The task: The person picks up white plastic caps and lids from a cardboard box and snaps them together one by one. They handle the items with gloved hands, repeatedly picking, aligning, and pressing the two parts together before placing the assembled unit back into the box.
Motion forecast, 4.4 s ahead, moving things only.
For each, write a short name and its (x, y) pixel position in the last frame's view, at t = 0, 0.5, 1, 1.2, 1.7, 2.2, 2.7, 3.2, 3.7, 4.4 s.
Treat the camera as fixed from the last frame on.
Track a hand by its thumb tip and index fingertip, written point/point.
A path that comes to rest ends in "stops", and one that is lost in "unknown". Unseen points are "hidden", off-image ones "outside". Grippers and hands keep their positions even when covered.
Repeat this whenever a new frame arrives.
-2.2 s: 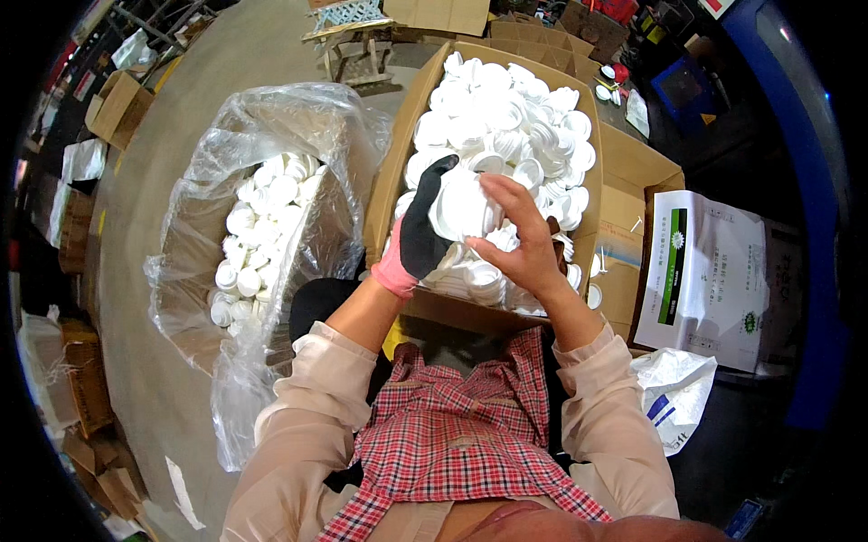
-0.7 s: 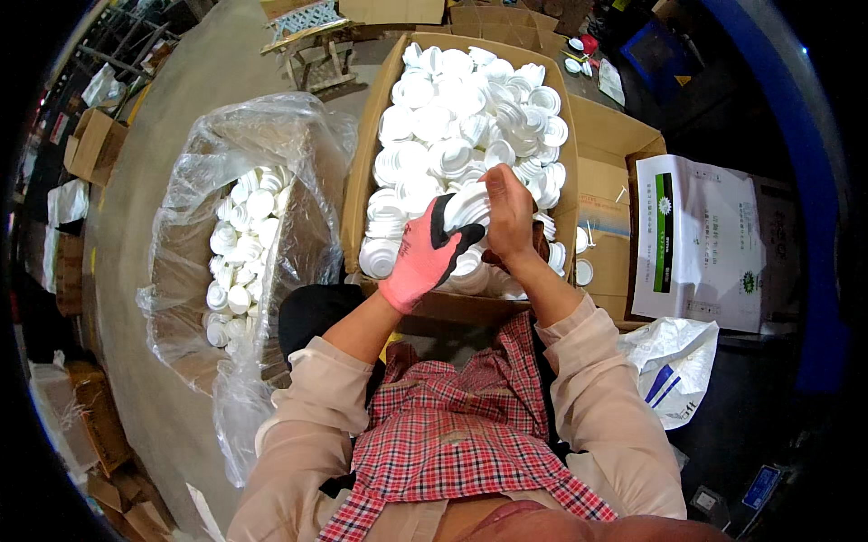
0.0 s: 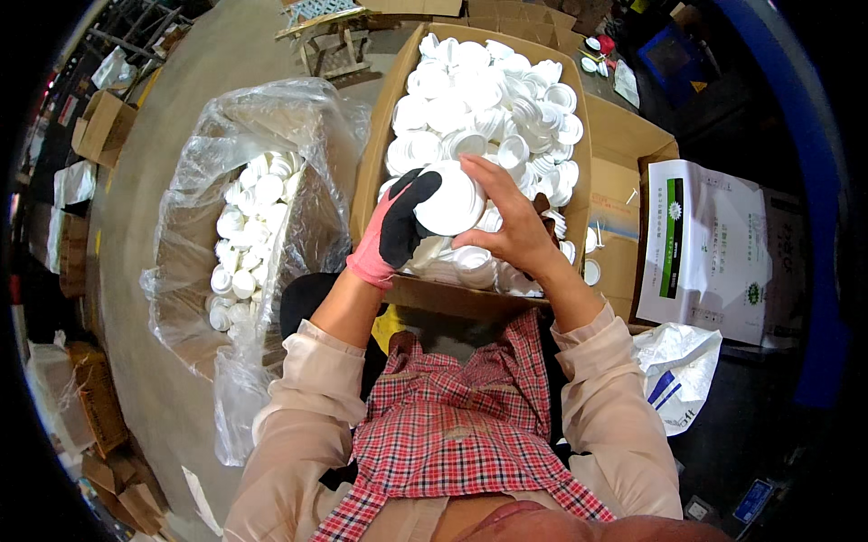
stack of white plastic lids: (449, 199) (271, 151) hidden hidden hidden hidden hidden hidden hidden hidden
stack of white plastic lids: hidden (432, 193) (418, 213) (391, 181) (418, 183) (423, 179) (442, 192) (439, 193) (439, 194) (484, 202)
short stack of white plastic lids: hidden hidden hidden hidden (473, 185) (493, 182) (456, 189) (453, 190) (453, 191) (488, 197)
left hand: (426, 180)/(446, 171) (248, 200)/(290, 140) (427, 223)/(428, 186) (369, 166)/(412, 151) (365, 150)/(435, 147) (423, 181)/(431, 148) (455, 207)/(443, 152) (447, 203)/(439, 151) (450, 208)/(439, 150) (473, 229)/(452, 191)
right hand: (455, 245)/(467, 166) (448, 219)/(446, 183) (450, 195)/(445, 172) (455, 210)/(448, 193) (482, 212)/(480, 164) (489, 227)/(503, 156) (463, 229)/(451, 180) (461, 230)/(449, 180) (461, 231)/(449, 181) (512, 162)/(498, 181)

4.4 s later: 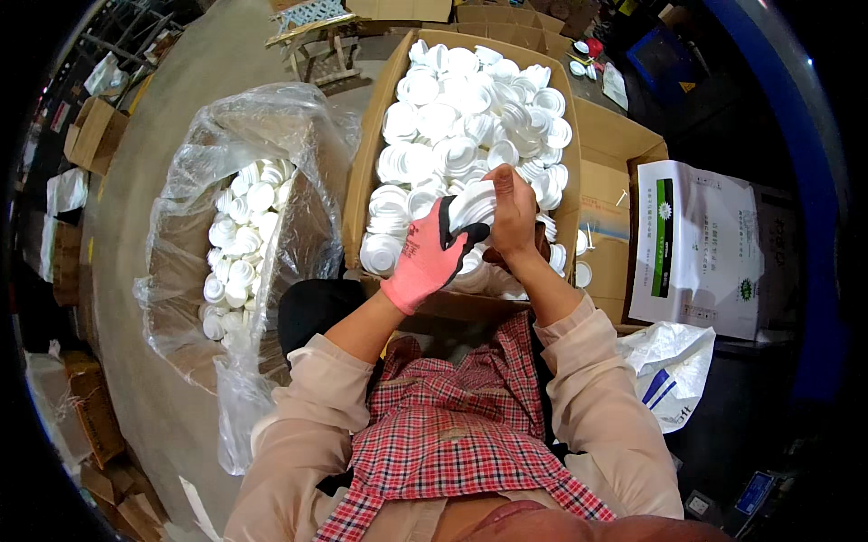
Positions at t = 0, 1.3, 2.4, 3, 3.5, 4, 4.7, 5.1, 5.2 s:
stack of white plastic lids: (473, 207) (184, 183) hidden hidden hidden hidden hidden hidden hidden
short stack of white plastic lids: (477, 202) (183, 176) hidden hidden hidden hidden hidden hidden hidden
white plastic lid: (582, 274) (582, 274) (582, 274) (568, 276) (575, 263) (522, 228) (463, 235) (428, 193) (428, 189)
white plastic lid: (580, 243) (580, 243) (580, 243) (580, 243) (580, 243) (494, 179) (455, 227) (422, 183) (425, 176)
left hand: (462, 234)/(442, 197) (227, 206)/(269, 148) (396, 193)/(406, 184) (431, 191)/(433, 194) (433, 193)/(436, 193) (464, 191)/(469, 176) (436, 212)/(427, 197) (409, 198)/(421, 176) (386, 173)/(427, 155)
right hand: (501, 168)/(487, 186) (443, 233)/(441, 209) (591, 192)/(596, 180) (562, 288)/(571, 267) (573, 280)/(577, 250) (532, 254)/(509, 216) (482, 237)/(489, 241) (672, 346)/(683, 340) (666, 346)/(680, 338)

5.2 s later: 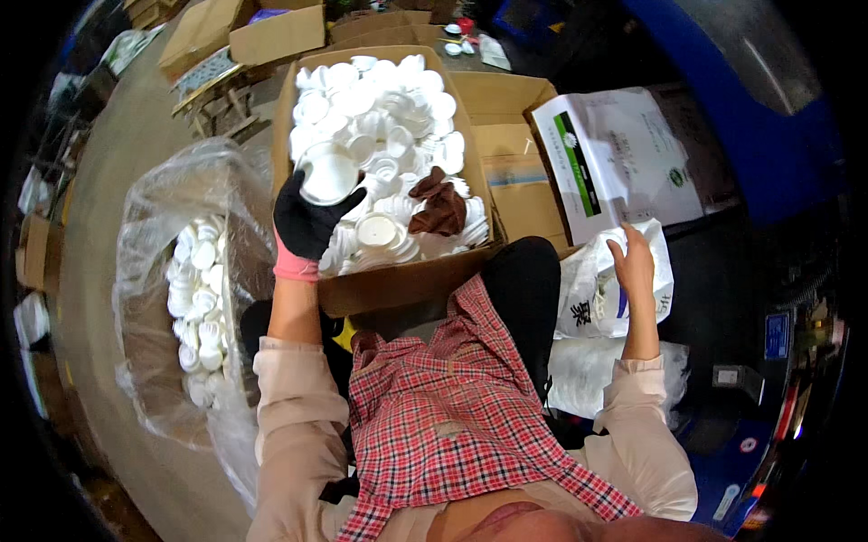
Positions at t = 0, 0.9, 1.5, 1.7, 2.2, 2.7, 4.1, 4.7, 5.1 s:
white plastic lid: (327, 175) (264, 177) (318, 171) (325, 168) (320, 174) (331, 174) (374, 181) (331, 178) (339, 178)
white plastic lid: (327, 175) (281, 181) (322, 179) (329, 177) (332, 182) hidden hidden hidden hidden
stack of white plastic lids: hidden hidden (381, 152) (381, 156) (376, 169) (352, 175) (382, 183) (334, 179) (341, 181)
brown cloth: (438, 205) (438, 205) (438, 205) (438, 205) (438, 205) (438, 205) (438, 205) (431, 209) (423, 196)
left hand: (292, 179)/(322, 156) (307, 191)/(290, 154) (363, 198)/(324, 154) (328, 180)/(329, 153) (342, 187)/(326, 154) (361, 195)/(330, 157) (382, 193)/(369, 178) (335, 189)/(328, 173) (336, 186)/(333, 171)
right hand: (606, 239)/(616, 227) (377, 179)/(376, 173) (383, 171)/(382, 130) (387, 180)/(380, 128) (386, 198)/(370, 144) (363, 209)/(359, 148) (404, 131)/(384, 163) (436, 201)/(447, 187) (428, 178)/(431, 173)

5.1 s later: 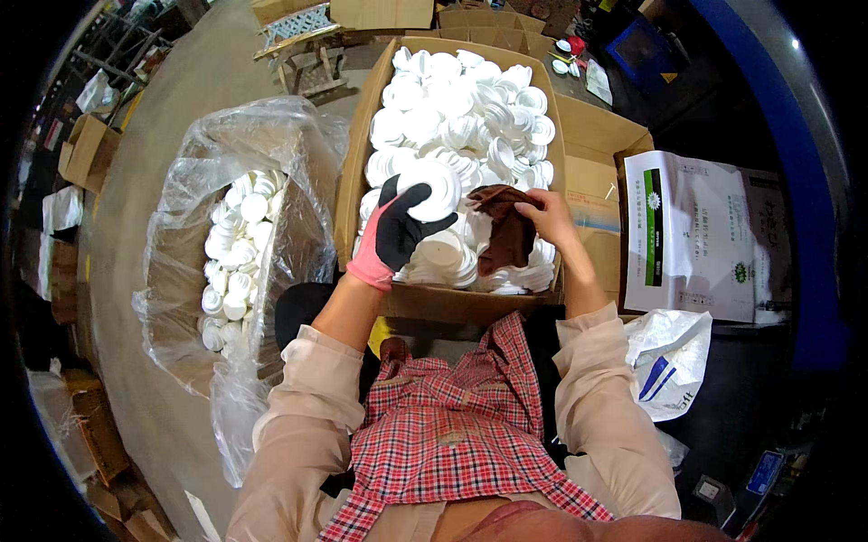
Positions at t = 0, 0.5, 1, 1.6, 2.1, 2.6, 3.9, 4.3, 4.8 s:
white plastic lid: (427, 191) (463, 215) (459, 209) (458, 239) (466, 238) (436, 189) (245, 171) hidden hidden
stack of white plastic lids: (427, 190) (465, 214) (460, 208) (458, 239) (466, 238) (436, 189) (245, 171) hidden hidden
brown cloth: (505, 226) (505, 216) (507, 215) (471, 227) (482, 213) (487, 238) (523, 196) (509, 218) (509, 218)
stack of white plastic lids: (441, 256) (441, 256) (441, 256) (441, 256) (441, 256) (441, 256) (441, 256) (435, 246) (399, 227)
left hand: (421, 193)/(422, 175) (471, 226)/(462, 197) (469, 236)/(457, 200) (473, 263)/(461, 222) (483, 260)/(473, 207) (416, 190)/(428, 173) (219, 220)/(257, 169) (327, 180)/(348, 170) (413, 218)/(416, 186)
right hand: (516, 208)/(520, 203) (490, 198)/(495, 188) (492, 201)/(499, 187) (459, 231)/(471, 209) (466, 229)/(479, 205) (470, 227)/(479, 205) (525, 174)/(531, 162) (446, 262)/(454, 218) (432, 238)/(435, 189)

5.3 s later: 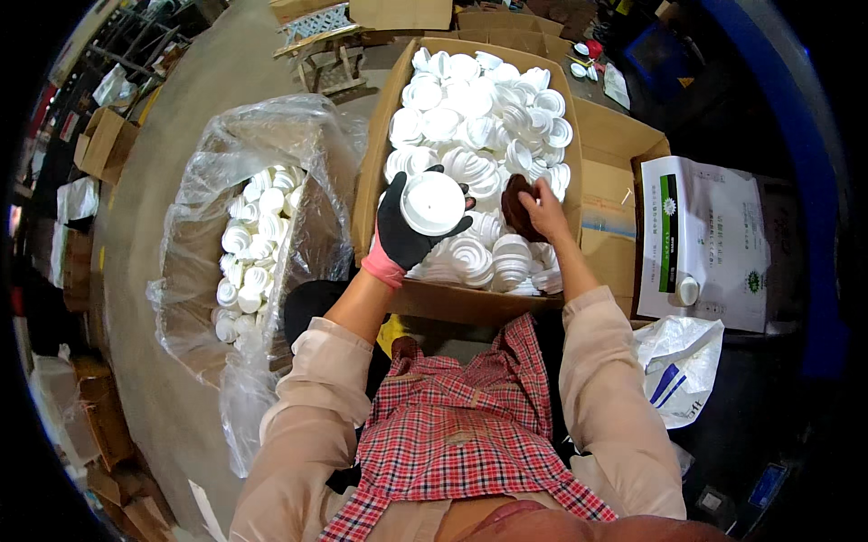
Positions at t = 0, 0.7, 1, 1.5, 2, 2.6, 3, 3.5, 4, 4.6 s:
brown cloth: (519, 207) (460, 240) (482, 221) (547, 211) stops
stack of white plastic lids: (433, 203) (452, 220) (457, 228) (407, 193) (414, 200) (460, 208) (462, 208) (455, 209) (468, 211) (493, 205)
left hand: (462, 206)/(455, 183) (458, 223)/(471, 207) (465, 223)/(471, 197) (358, 168)/(420, 157) (389, 184)/(434, 168) (471, 218)/(463, 176) (476, 221)/(468, 178) (469, 222)/(464, 174) (488, 234)/(481, 176) (469, 217)/(469, 207)
right hand: (519, 196)/(529, 195) (457, 233)/(444, 214) (489, 208)/(481, 190) (487, 234)/(492, 225) (490, 203)/(501, 205) (486, 240)/(482, 186) (486, 242)/(477, 192) (486, 242)/(473, 195) (486, 233)/(499, 167) (530, 167)/(500, 180)

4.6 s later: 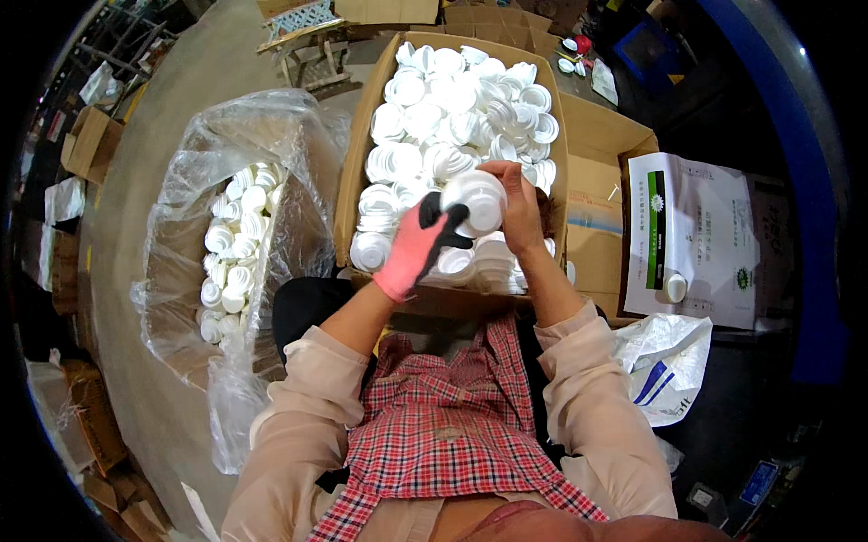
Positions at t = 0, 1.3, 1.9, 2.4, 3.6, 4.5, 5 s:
brown cloth: (544, 211) (500, 188) (503, 221) (532, 225) stops
stack of white plastic lids: (473, 203) (432, 195) (452, 214) (431, 222) (428, 231) hidden hidden
left hand: (449, 215)/(450, 204) (445, 213)/(431, 182) (461, 240)/(448, 193) (426, 211)/(438, 185) (427, 252)/(421, 166) (324, 190)/(345, 173) (395, 188)/(406, 175)
right hand: (512, 164)/(482, 177) (504, 190)/(512, 178) (499, 206)/(498, 184) (456, 256)/(460, 191) (456, 261)/(450, 192) (569, 189)/(567, 168) (548, 291)/(564, 263)

